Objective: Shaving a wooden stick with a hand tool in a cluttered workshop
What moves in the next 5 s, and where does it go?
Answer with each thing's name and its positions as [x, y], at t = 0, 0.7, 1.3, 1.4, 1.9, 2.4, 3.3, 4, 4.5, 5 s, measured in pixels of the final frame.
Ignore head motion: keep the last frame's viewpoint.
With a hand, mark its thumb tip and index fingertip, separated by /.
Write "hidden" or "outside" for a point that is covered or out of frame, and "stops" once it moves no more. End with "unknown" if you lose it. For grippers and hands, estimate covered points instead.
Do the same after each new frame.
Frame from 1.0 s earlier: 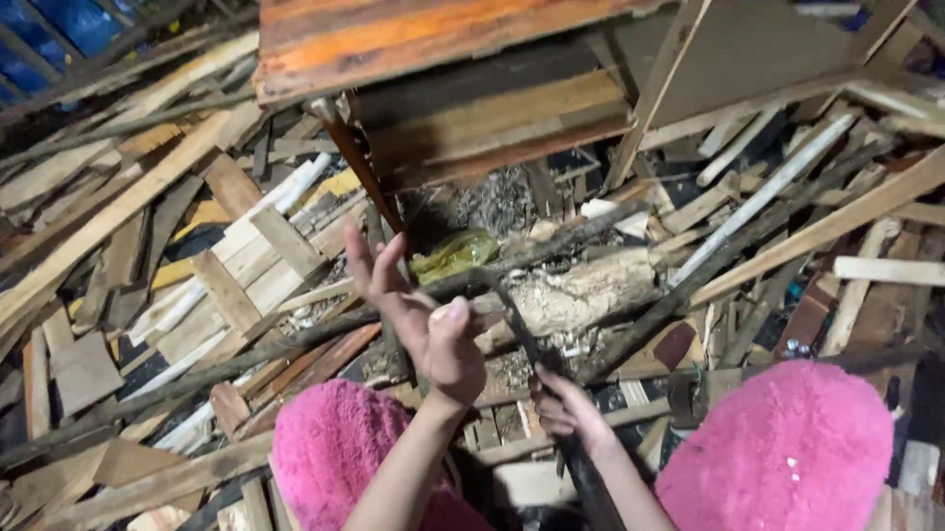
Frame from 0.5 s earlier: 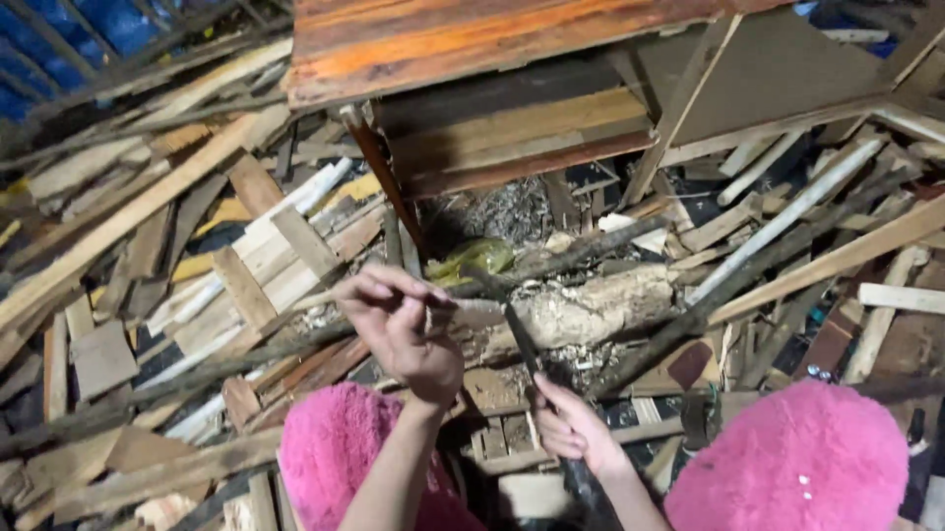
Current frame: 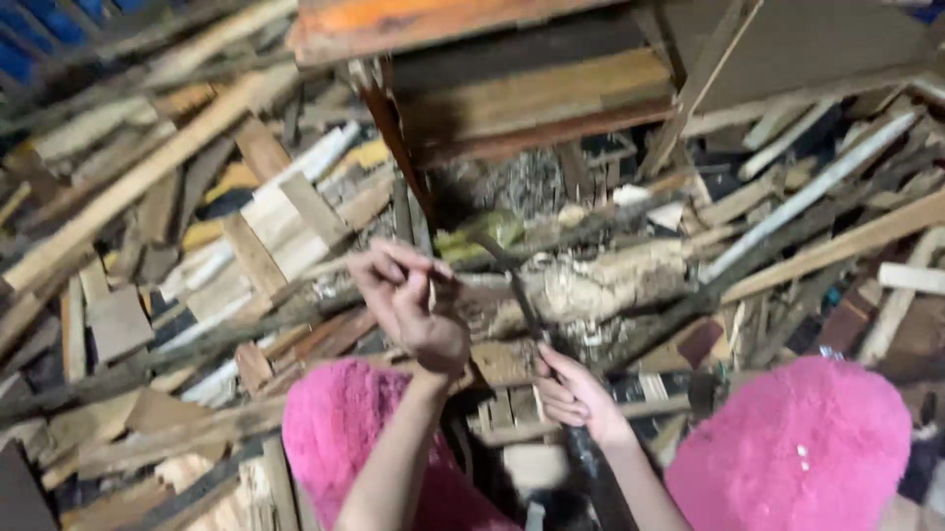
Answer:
left hand: [413, 276]/[398, 278] [416, 283]/[394, 280] [393, 281]/[370, 282] [404, 288]/[383, 289] [409, 291]/[387, 294] [419, 280]/[401, 277] [437, 275]/[415, 265] [455, 270]/[429, 263] [449, 259]/[429, 257] [427, 255]/[424, 247]
right hand: [553, 348]/[548, 373] [562, 352]/[558, 375] [551, 352]/[553, 374] [553, 352]/[555, 374] [563, 343]/[559, 362] [555, 350]/[564, 375] [556, 356]/[565, 381] [564, 381]/[557, 375] [559, 372]/[553, 373] [540, 329]/[534, 333]

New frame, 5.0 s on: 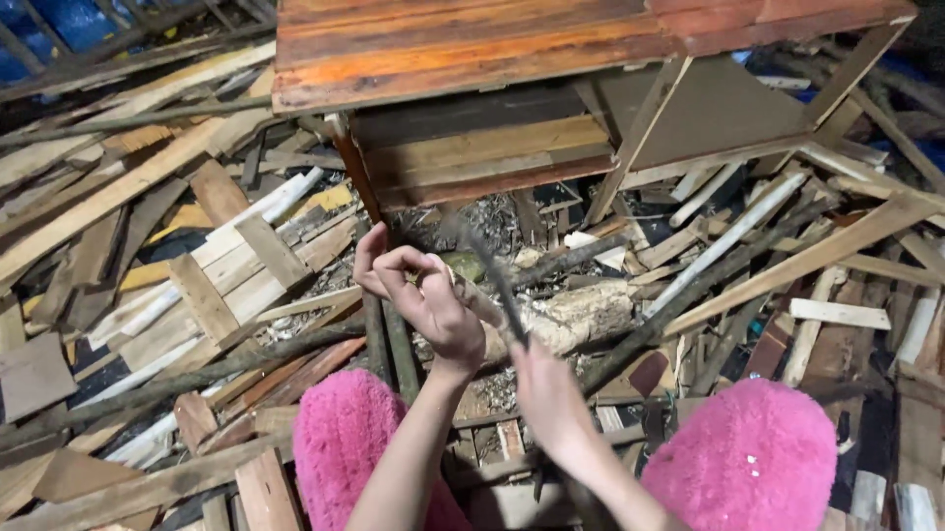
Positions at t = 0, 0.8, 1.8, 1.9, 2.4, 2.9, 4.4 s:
left hand: [435, 276]/[433, 269] [444, 260]/[421, 206] [444, 252]/[417, 201] [449, 248]/[420, 198] [447, 244]/[425, 218] [440, 241]/[442, 223] [381, 246]/[376, 228]
right hand: [518, 354]/[511, 359] [521, 376]/[509, 385] [526, 377]/[514, 362] [531, 385]/[522, 391] [534, 395]/[519, 382] [545, 381]/[532, 383] [531, 375]/[511, 361]

